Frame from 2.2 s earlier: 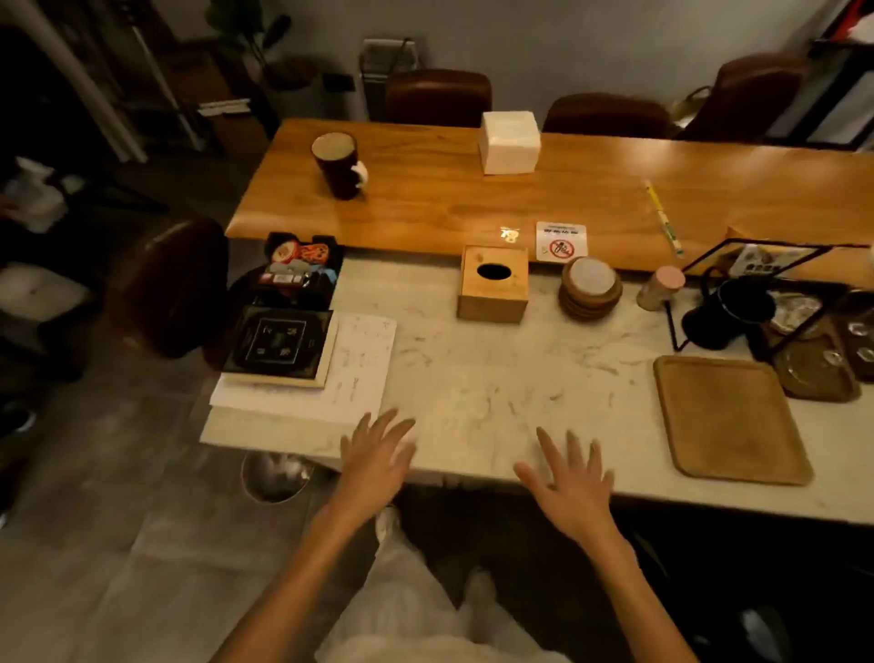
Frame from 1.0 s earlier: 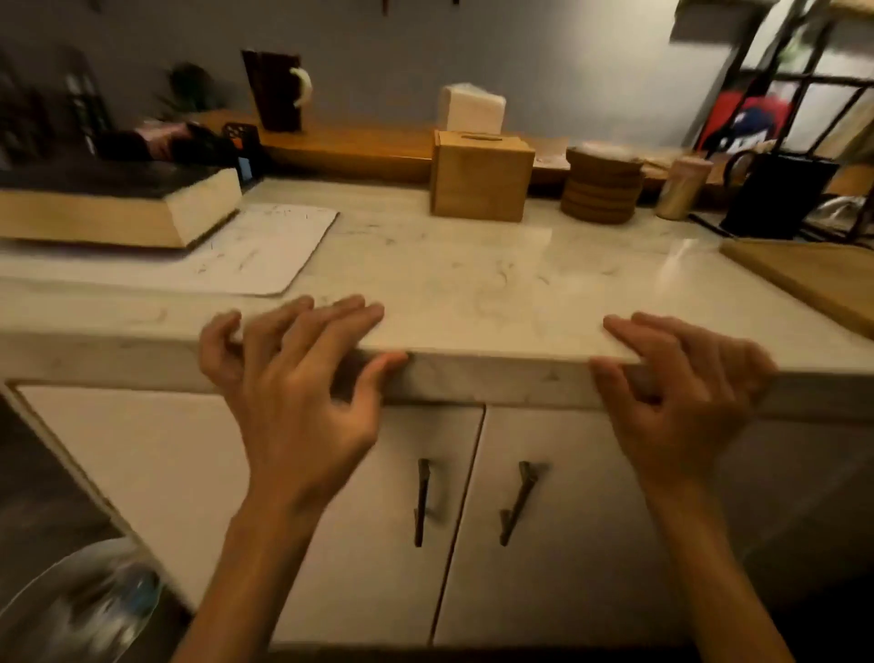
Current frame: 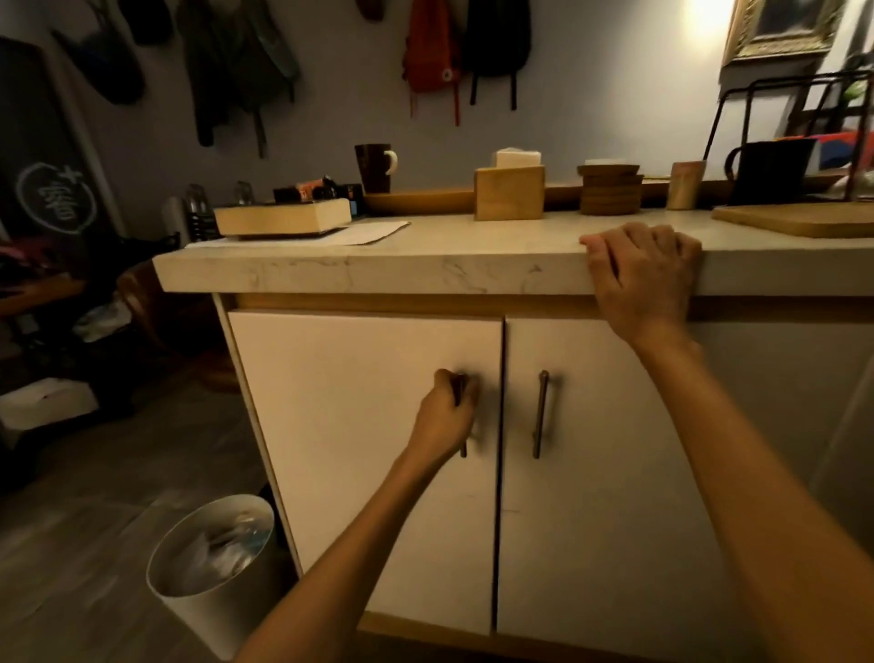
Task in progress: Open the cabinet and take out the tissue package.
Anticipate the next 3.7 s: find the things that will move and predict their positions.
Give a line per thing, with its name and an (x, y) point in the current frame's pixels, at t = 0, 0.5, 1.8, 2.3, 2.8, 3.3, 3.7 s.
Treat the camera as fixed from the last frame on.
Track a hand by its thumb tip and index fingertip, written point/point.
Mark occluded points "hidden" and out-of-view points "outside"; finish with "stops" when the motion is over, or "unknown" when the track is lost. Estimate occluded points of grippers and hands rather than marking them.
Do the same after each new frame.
white cabinet door: (376, 458) (350, 502) (121, 578) (104, 595) (92, 591) (160, 602) (293, 567)
clear plastic tissue bag: hidden hidden (402, 435) (402, 435) (391, 440) (372, 496) (453, 545)
stack of white tissues: hidden hidden (385, 424) (385, 424) (384, 430) (348, 468) (413, 509)
left hand: (475, 379)/(462, 389) (385, 456)/(396, 474) (156, 397)/(104, 368) (186, 394)/(136, 372) (171, 393)/(122, 367) (162, 407)/(153, 373) (286, 391)/(312, 366)
right hand: (596, 238)/(599, 246) (482, 292)/(469, 260) (407, 485)/(395, 482) (356, 489)/(364, 415) (378, 493)/(371, 469) (401, 470)/(374, 472) (467, 558)/(443, 539)

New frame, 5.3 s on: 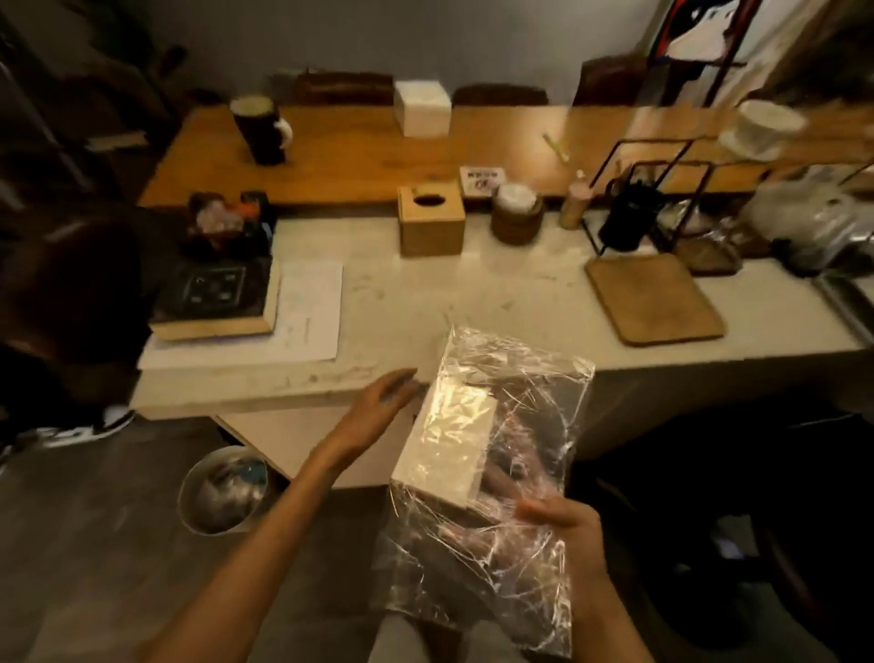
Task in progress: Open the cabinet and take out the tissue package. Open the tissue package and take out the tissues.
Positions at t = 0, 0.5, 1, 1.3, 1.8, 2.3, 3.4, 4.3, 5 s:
clear plastic tissue bag: hidden (535, 245) (530, 145) (523, 147) (499, 170) (499, 245) (428, 269) (494, 154) (480, 174)
stack of white tissues: hidden (497, 194) (521, 160) (528, 172) (478, 161) (469, 199) (406, 284) (502, 188) (484, 217)

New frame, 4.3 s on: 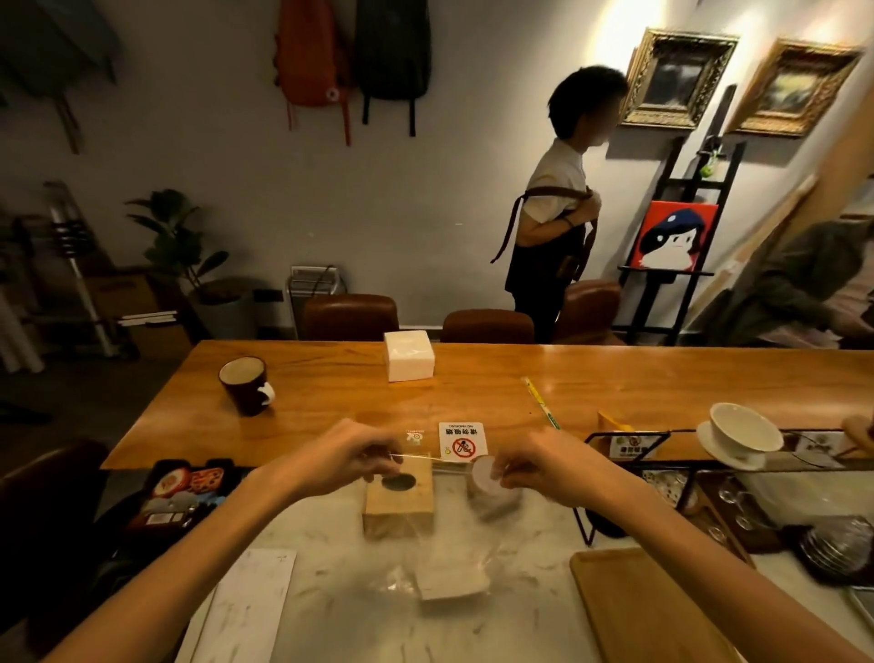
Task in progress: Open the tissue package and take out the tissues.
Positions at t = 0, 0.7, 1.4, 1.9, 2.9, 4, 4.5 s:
clear plastic tissue bag: (444, 526) (428, 546) (550, 579) (437, 545) (401, 546) (410, 535) (402, 519)
stack of white tissues: (451, 571) (429, 606) (628, 624) (422, 620) (377, 593) (380, 578) (379, 557)
left hand: (395, 464)/(405, 462) (355, 481)/(353, 489) (536, 564)/(546, 512) (412, 494)/(424, 483) (363, 497)/(377, 476) (354, 487)/(363, 465) (341, 487)/(354, 477)
right hand: (504, 479)/(491, 471) (514, 482)/(505, 478) (498, 465)/(479, 410) (449, 426)/(440, 407) (395, 412)/(390, 407) (409, 444)/(400, 403) (448, 453)/(438, 411)

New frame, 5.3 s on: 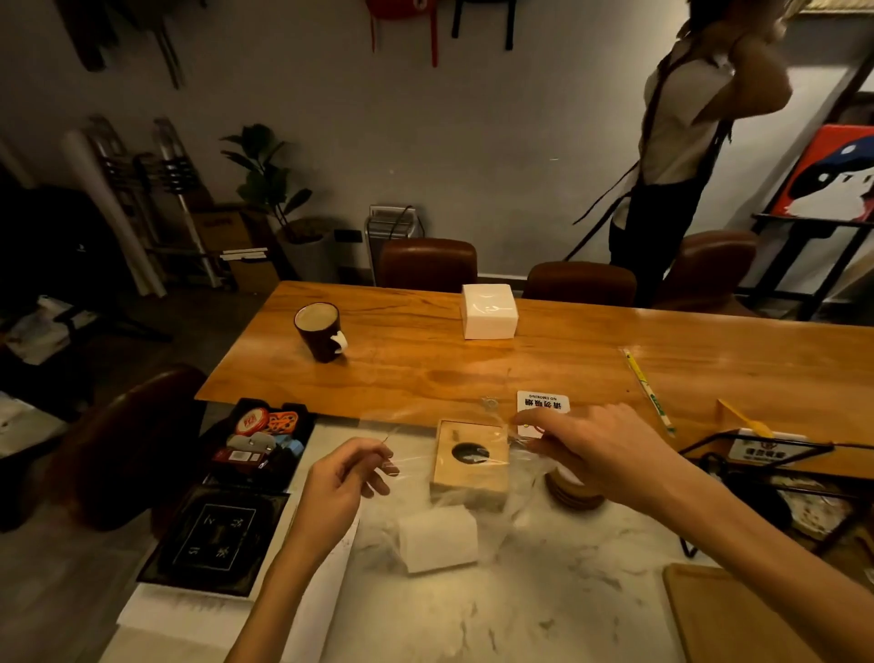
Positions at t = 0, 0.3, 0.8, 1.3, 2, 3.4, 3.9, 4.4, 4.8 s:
clear plastic tissue bag: (444, 492) (470, 501) (466, 501) (468, 486) (505, 506) (512, 527) (513, 548) (529, 570) (499, 549)
stack of white tissues: (438, 539) (460, 550) (451, 540) (472, 535) (512, 575) (528, 564) (500, 581) (484, 560) (476, 550)
left hand: (373, 457)/(390, 455) (382, 465)/(409, 457) (391, 429)/(403, 432) (402, 422)/(382, 343) (542, 399)/(539, 401) (566, 479)/(558, 463) (548, 485)/(529, 473) (575, 524)/(565, 505) (541, 503)/(528, 481)
right hand: (525, 441)/(504, 408) (550, 438)/(526, 404) (553, 435)/(534, 407) (535, 403)/(517, 399) (579, 462)/(589, 423) (548, 606)/(554, 522) (559, 630)/(526, 629) (502, 553)/(509, 534) (499, 561)/(497, 538)

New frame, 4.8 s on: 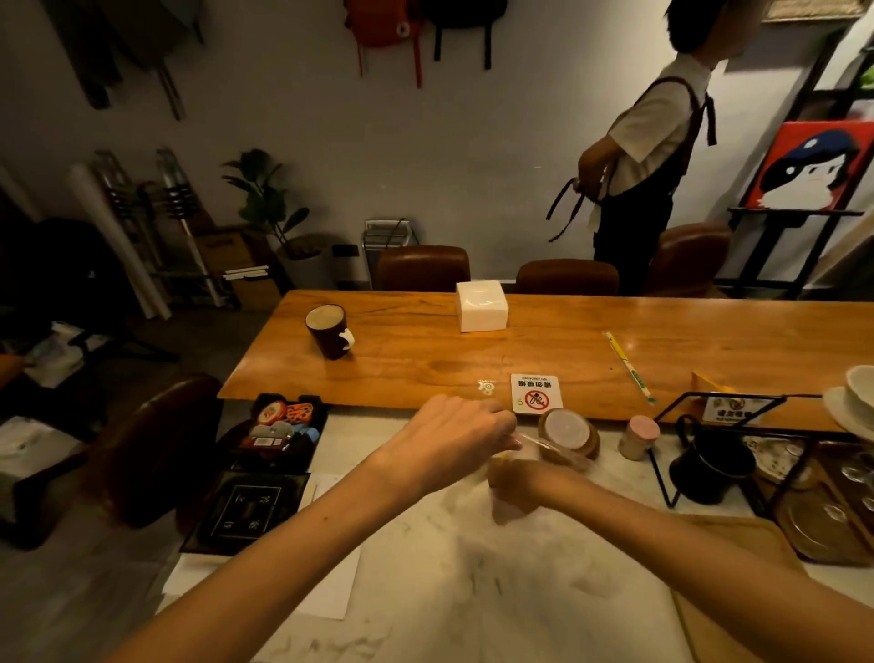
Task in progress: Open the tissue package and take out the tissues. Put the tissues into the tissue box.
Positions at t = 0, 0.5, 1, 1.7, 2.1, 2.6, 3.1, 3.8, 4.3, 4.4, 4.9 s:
clear plastic tissue bag: (498, 499) (357, 440) (299, 445) (327, 484) stops
stack of white tissues: (478, 499) (494, 387) (482, 391) (531, 558) (527, 558) (534, 553) (534, 553) (534, 553) (534, 553) (534, 553) (541, 568)
wooden tissue box with sliding lid: (469, 436) (469, 436) (469, 436) (469, 436) (469, 436) (465, 443) (432, 538) (427, 545) (431, 550) stops
left hand: (525, 435)/(514, 423) (383, 384)/(406, 374) (238, 384)/(272, 353) (210, 640)/(292, 569) (372, 477)/(387, 453) (436, 433)/(445, 419) (396, 543)/(404, 509) (389, 549)/(396, 514) (377, 547)/(382, 515) (404, 528)/(414, 514) (546, 591)/(510, 585)
right hand: (498, 505)/(496, 490) (522, 398)/(492, 356) (492, 404)/(496, 368) (532, 558)/(542, 550) (531, 516)/(555, 504) (503, 416)/(479, 431) (468, 522)/(457, 512) (434, 566)/(445, 519) (466, 460)/(471, 448) (487, 491)/(492, 468) (539, 560)/(532, 527)

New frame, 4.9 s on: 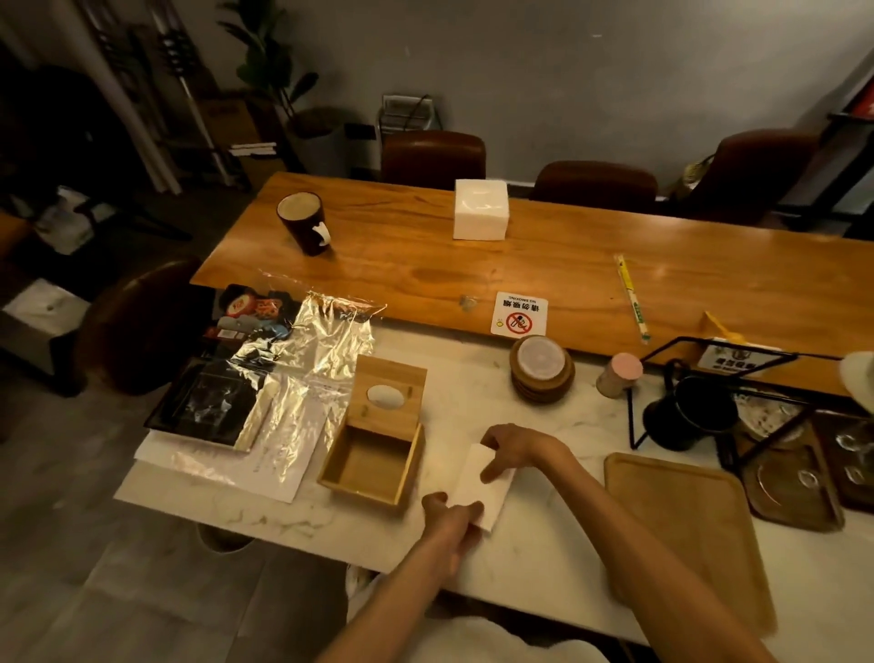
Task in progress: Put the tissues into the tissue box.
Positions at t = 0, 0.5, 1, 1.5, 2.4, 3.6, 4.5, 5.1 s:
stack of white tissues: (482, 485) (533, 497) (531, 513) (518, 518) (428, 453) (358, 466) (354, 465) (369, 464)
left hand: (481, 507)/(450, 496) (523, 514)/(518, 481) (519, 530)/(508, 470) (493, 536)/(501, 467) (392, 379)/(403, 360) (394, 376)/(404, 362) (359, 389)/(371, 363) (348, 464)/(357, 444)
right hand: (481, 479)/(484, 447) (549, 519)/(564, 485) (534, 527)/(575, 487) (529, 543)/(542, 468) (415, 459)/(437, 429) (353, 466)/(346, 441) (367, 471)/(365, 434) (378, 470)/(405, 452)

